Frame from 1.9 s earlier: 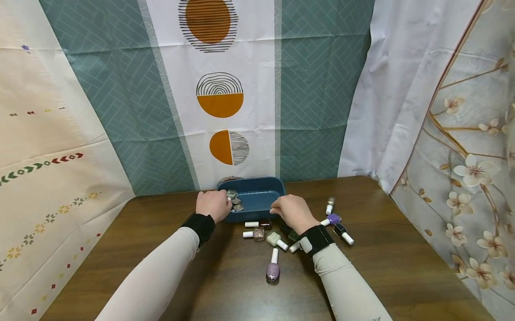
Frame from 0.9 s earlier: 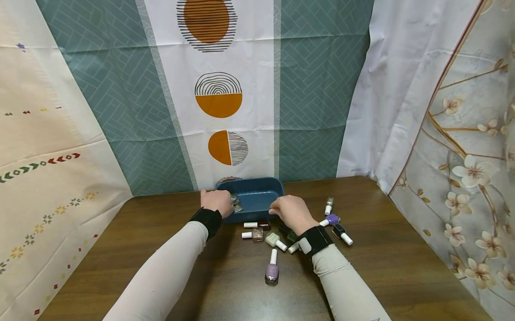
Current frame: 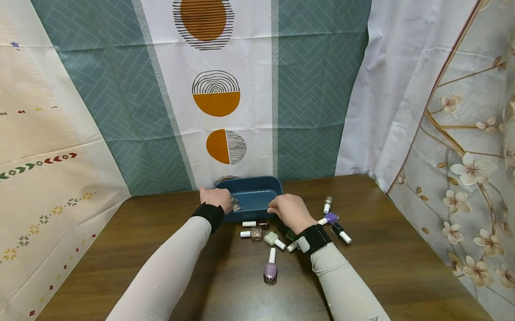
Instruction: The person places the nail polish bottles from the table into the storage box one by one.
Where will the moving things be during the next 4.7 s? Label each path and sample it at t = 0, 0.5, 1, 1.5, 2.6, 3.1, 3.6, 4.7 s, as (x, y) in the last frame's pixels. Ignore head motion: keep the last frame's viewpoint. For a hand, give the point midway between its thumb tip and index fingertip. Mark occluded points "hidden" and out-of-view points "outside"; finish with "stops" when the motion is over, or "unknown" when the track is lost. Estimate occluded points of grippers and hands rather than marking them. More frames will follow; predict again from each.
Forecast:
right hand: (266, 213) (265, 212) (265, 211) (265, 211) (264, 211) (265, 211) (265, 207) (320, 212)

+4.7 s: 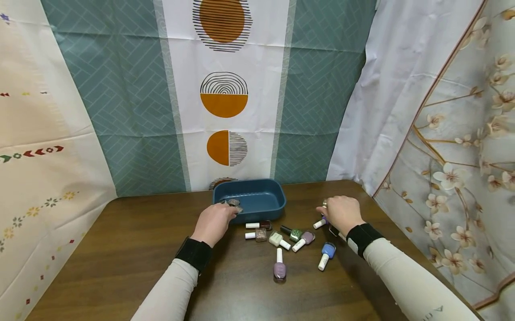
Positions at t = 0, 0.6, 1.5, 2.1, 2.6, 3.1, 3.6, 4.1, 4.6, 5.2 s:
gold glitter nail polish bottle: (325, 203) hidden hidden (321, 204) (321, 203) (319, 200) (312, 198) (300, 193) (290, 190) (274, 193)
right hand: (323, 212) (319, 213) (322, 212) (324, 211) (328, 210) (325, 209) (319, 208) (307, 204) (296, 201) (280, 203)

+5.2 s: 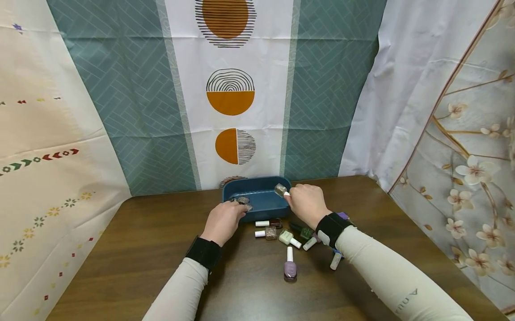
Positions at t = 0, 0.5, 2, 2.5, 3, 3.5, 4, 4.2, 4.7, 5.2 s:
gold glitter nail polish bottle: (282, 191) (274, 192) (260, 197) (258, 199) stops
right hand: (289, 201) (279, 201) (264, 204) (262, 207) (262, 207) (261, 208) (262, 207) (261, 202) (265, 193) (277, 196)

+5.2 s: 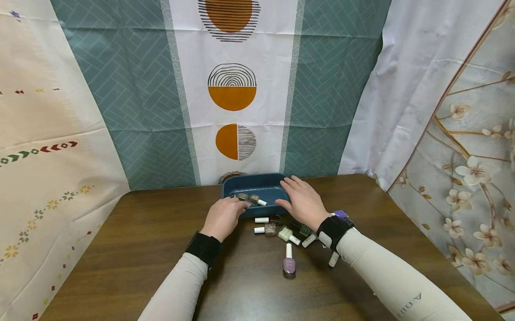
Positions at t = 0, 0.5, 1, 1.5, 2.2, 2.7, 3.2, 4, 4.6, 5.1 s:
right hand: (277, 193) (292, 198) (308, 204) (326, 210) (344, 221) (353, 236) (355, 239) (359, 239) (356, 237) (351, 233)

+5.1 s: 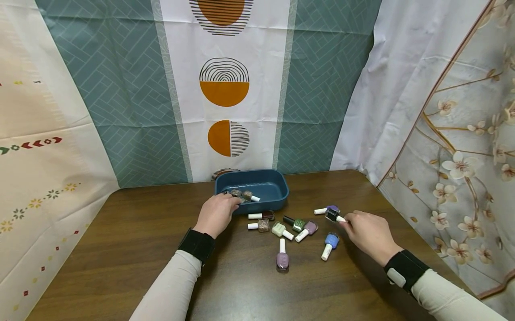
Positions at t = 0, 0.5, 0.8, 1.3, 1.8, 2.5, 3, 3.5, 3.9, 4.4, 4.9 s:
black nail polish bottle with white cap: (335, 216) (325, 211) (317, 207) (303, 198) (287, 192) (270, 187) (264, 185) (262, 185) (257, 189) (256, 191) (255, 193)
right hand: (343, 227) (333, 221) (324, 216) (310, 207) (295, 200) (276, 196) (270, 195) (268, 194) (263, 196) (260, 198) (260, 199)

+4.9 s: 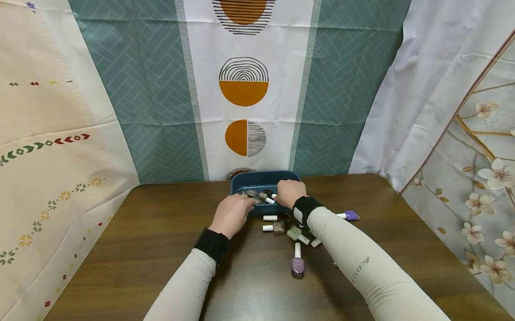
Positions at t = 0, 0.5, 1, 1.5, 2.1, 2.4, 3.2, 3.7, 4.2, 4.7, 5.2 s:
right hand: (276, 201) (278, 201) (278, 199) (279, 186) (285, 187) (293, 190) (327, 199) (337, 201) (342, 210) (345, 217) (347, 218)

